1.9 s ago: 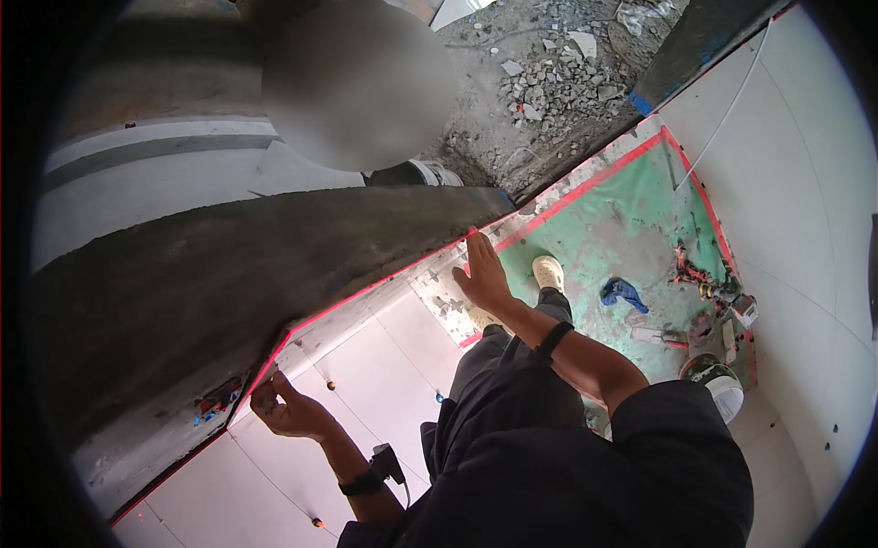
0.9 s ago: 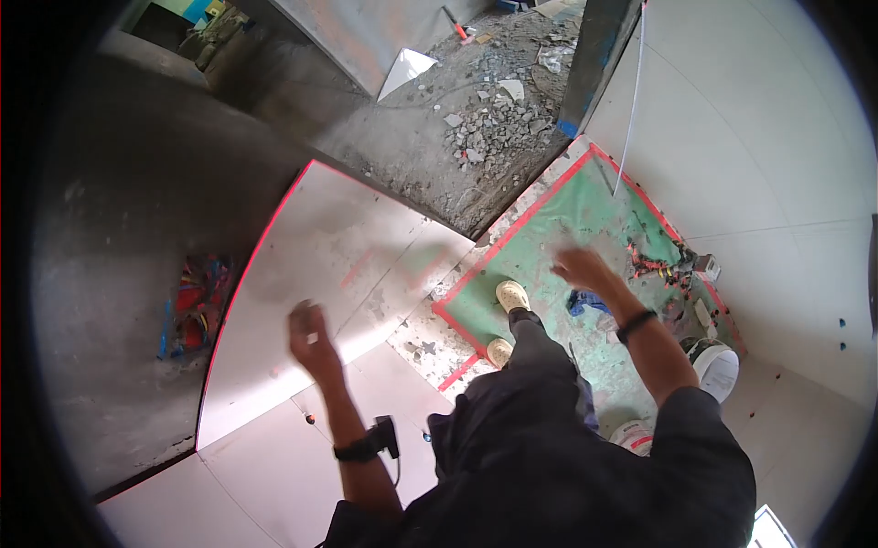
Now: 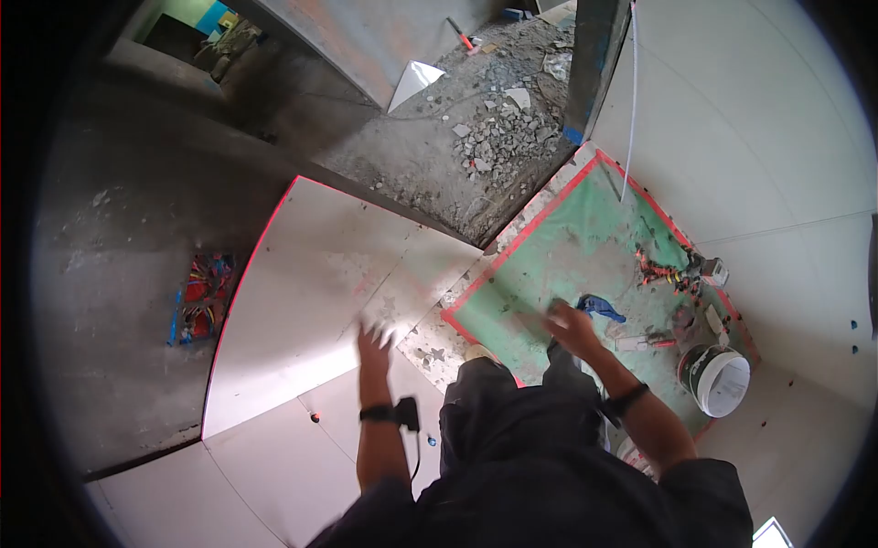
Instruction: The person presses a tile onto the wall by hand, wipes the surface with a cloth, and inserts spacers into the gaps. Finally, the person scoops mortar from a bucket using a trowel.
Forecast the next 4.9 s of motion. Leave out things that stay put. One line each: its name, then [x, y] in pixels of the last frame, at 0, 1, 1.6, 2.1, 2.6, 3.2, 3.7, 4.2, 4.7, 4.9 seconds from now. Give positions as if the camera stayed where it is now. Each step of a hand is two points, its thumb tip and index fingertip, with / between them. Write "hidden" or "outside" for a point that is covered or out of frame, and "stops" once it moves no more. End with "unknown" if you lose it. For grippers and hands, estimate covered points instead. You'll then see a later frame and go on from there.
large white wall tile: [318, 290] [309, 259] [309, 258] [318, 269] [311, 282] [319, 328] [310, 330] [310, 330] [301, 331] [302, 332]
left hand: [359, 323]/[364, 317] [277, 386]/[257, 382] [269, 391]/[261, 393] [264, 387]/[259, 388] [263, 382]/[262, 387] [285, 379]/[273, 388] [401, 391]/[405, 396] [329, 410]/[319, 410] [250, 397]/[229, 418] [248, 404]/[235, 420]
right hand: [544, 325]/[551, 316] [330, 265]/[370, 236] [332, 271]/[373, 243] [391, 250]/[414, 242] [346, 260]/[381, 234] [408, 221]/[414, 206] [433, 320]/[431, 288] [504, 346]/[505, 317] [299, 303]/[292, 273] [298, 287]/[314, 248]

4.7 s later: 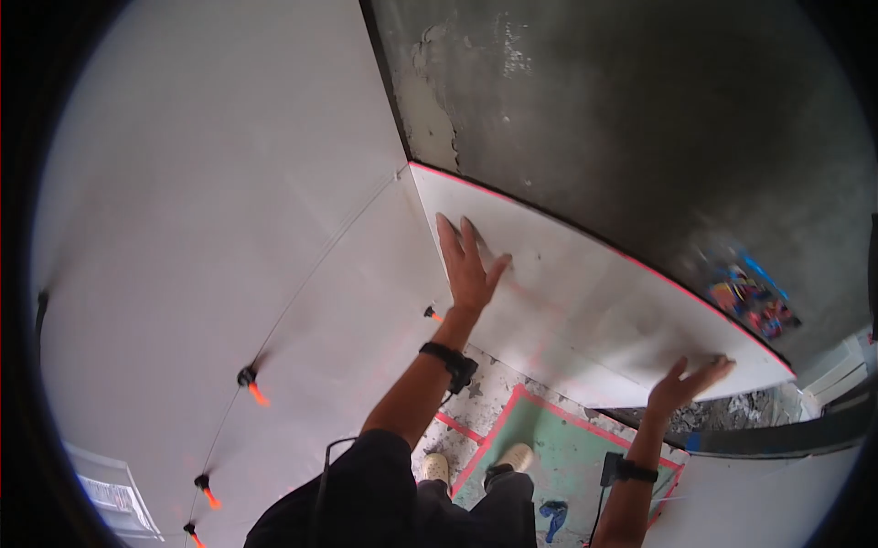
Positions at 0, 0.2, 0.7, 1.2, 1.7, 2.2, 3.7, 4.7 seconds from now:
large white wall tile: [576, 301] [569, 299] [549, 304] [550, 306] [550, 304] [561, 297] stops
left hand: [507, 252]/[464, 214] [504, 253]/[457, 220] [497, 259]/[458, 221] [492, 256]/[462, 225] [491, 253]/[461, 222] [494, 259]/[463, 228] [450, 260]/[461, 269] [481, 245]/[472, 243]
right hand: [689, 356]/[725, 356] [697, 348]/[728, 361] [690, 344]/[730, 364] [707, 352]/[709, 322] [678, 333]/[708, 348] [698, 347]/[733, 363] [485, 294]/[496, 309] [500, 284]/[509, 301]

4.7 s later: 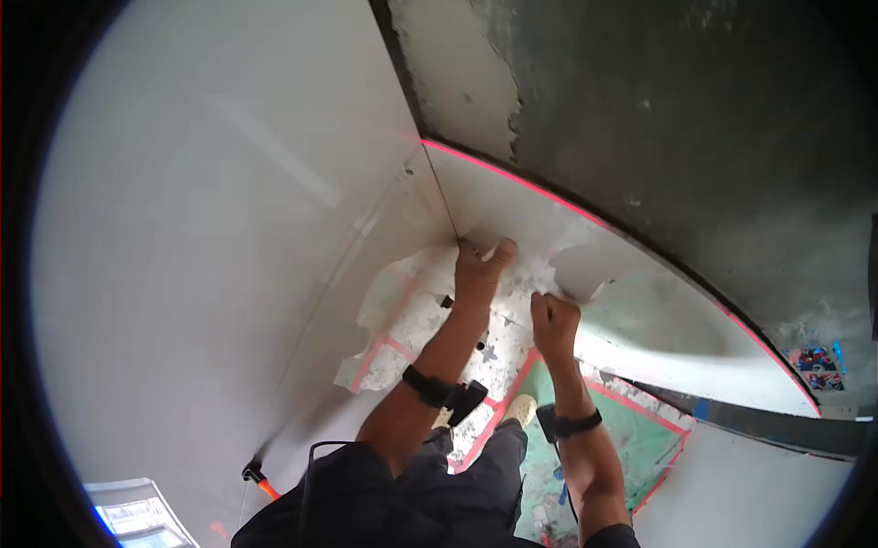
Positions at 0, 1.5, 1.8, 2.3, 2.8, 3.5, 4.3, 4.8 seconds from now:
large white wall tile: [597, 281] [695, 357] [666, 331] [586, 277] [572, 282] [577, 316] [554, 298] [585, 312]
left hand: [502, 243]/[487, 233] [589, 278]/[555, 252] [565, 291]/[500, 247] [550, 281]/[525, 256] [542, 297]/[529, 280] [559, 325]/[551, 311] [547, 311]/[528, 286] [544, 315]/[525, 286]
right hand: [528, 293]/[539, 314] [721, 385]/[715, 400] [709, 392]/[731, 390] [706, 374]/[732, 375] [616, 330]/[626, 326] [580, 332]/[592, 334] [526, 293]/[515, 288] [503, 270]/[495, 263]

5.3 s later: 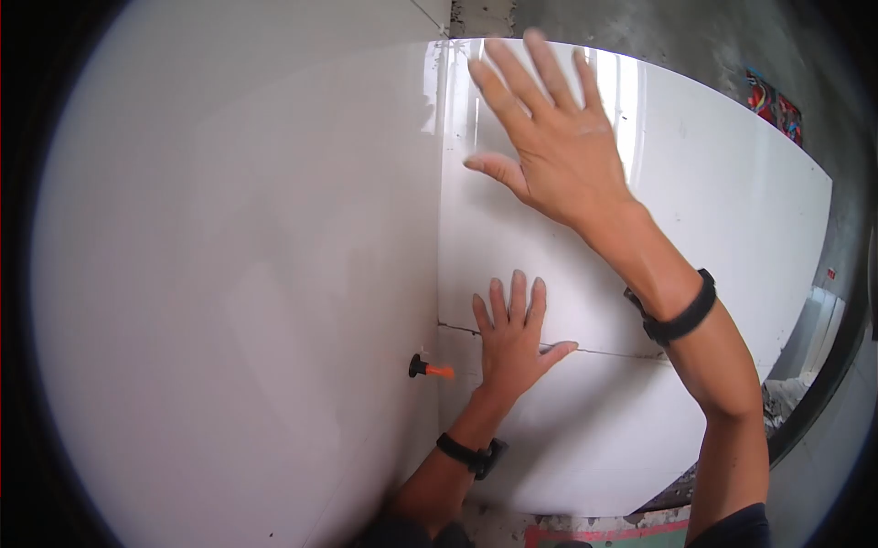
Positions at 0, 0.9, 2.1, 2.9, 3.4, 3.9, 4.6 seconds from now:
large white wall tile: [624, 205] [594, 237] [747, 272] [738, 265] [741, 242] [718, 238] [740, 231]

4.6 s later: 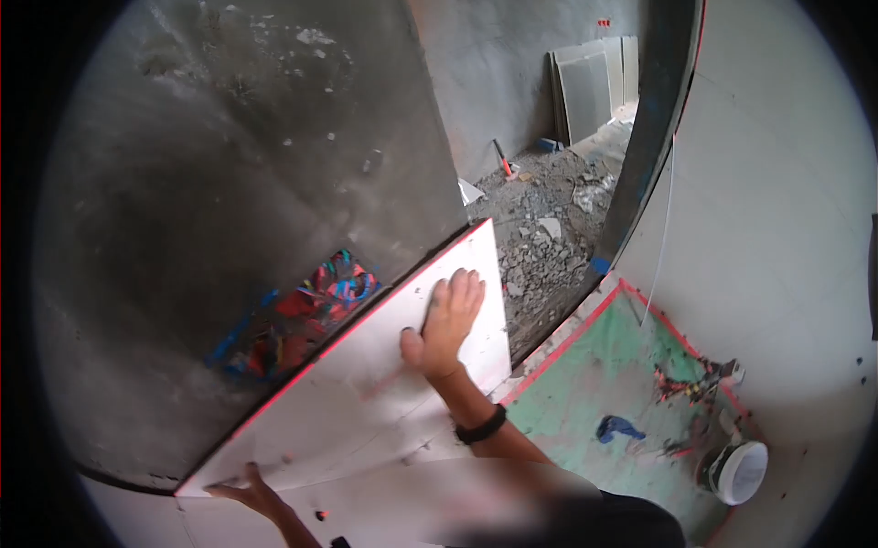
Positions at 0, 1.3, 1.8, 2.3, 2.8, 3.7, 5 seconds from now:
large white wall tile: [364, 384] [385, 383] [383, 373] [386, 367] [365, 406] [368, 405] [370, 374]
left hand: [241, 463]/[206, 485] [272, 485]/[287, 471] [275, 483]/[290, 471] [270, 484]/[284, 468] [277, 482]/[289, 473] [284, 481]/[292, 473] [275, 482]/[282, 474]
right hand: [397, 325]/[438, 278] [377, 384]/[420, 349] [387, 403]/[436, 362] [382, 344]/[443, 299] [313, 383]/[357, 339] [263, 500]/[264, 496] [349, 484]/[349, 480]

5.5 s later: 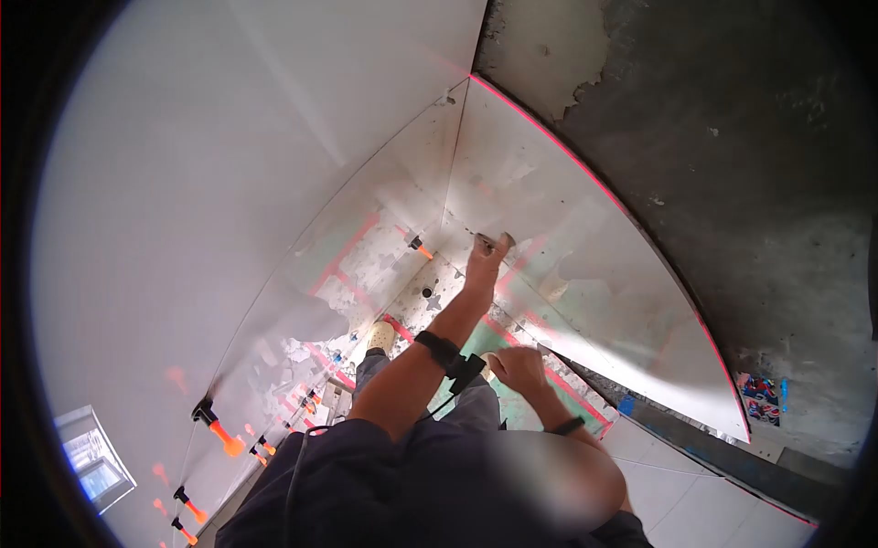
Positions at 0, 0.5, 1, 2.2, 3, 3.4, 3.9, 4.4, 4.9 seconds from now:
large white wall tile: [583, 253] [571, 251] [571, 251] [636, 214] [625, 198] [626, 198] [644, 208] [636, 216] [662, 219]
left hand: [505, 236]/[499, 228] [501, 283]/[487, 273] [439, 403]/[426, 408] [533, 292]/[546, 290] [534, 289]/[540, 285] [534, 291]/[536, 281] [534, 289]/[537, 277] stops
right hand: [491, 357]/[504, 364] [496, 430]/[503, 423] [503, 478]/[499, 470] [524, 365]/[538, 364] [535, 331]/[533, 342] [519, 319]/[532, 316] [519, 335]/[533, 346] [510, 342]/[531, 372] [492, 363]/[502, 355]

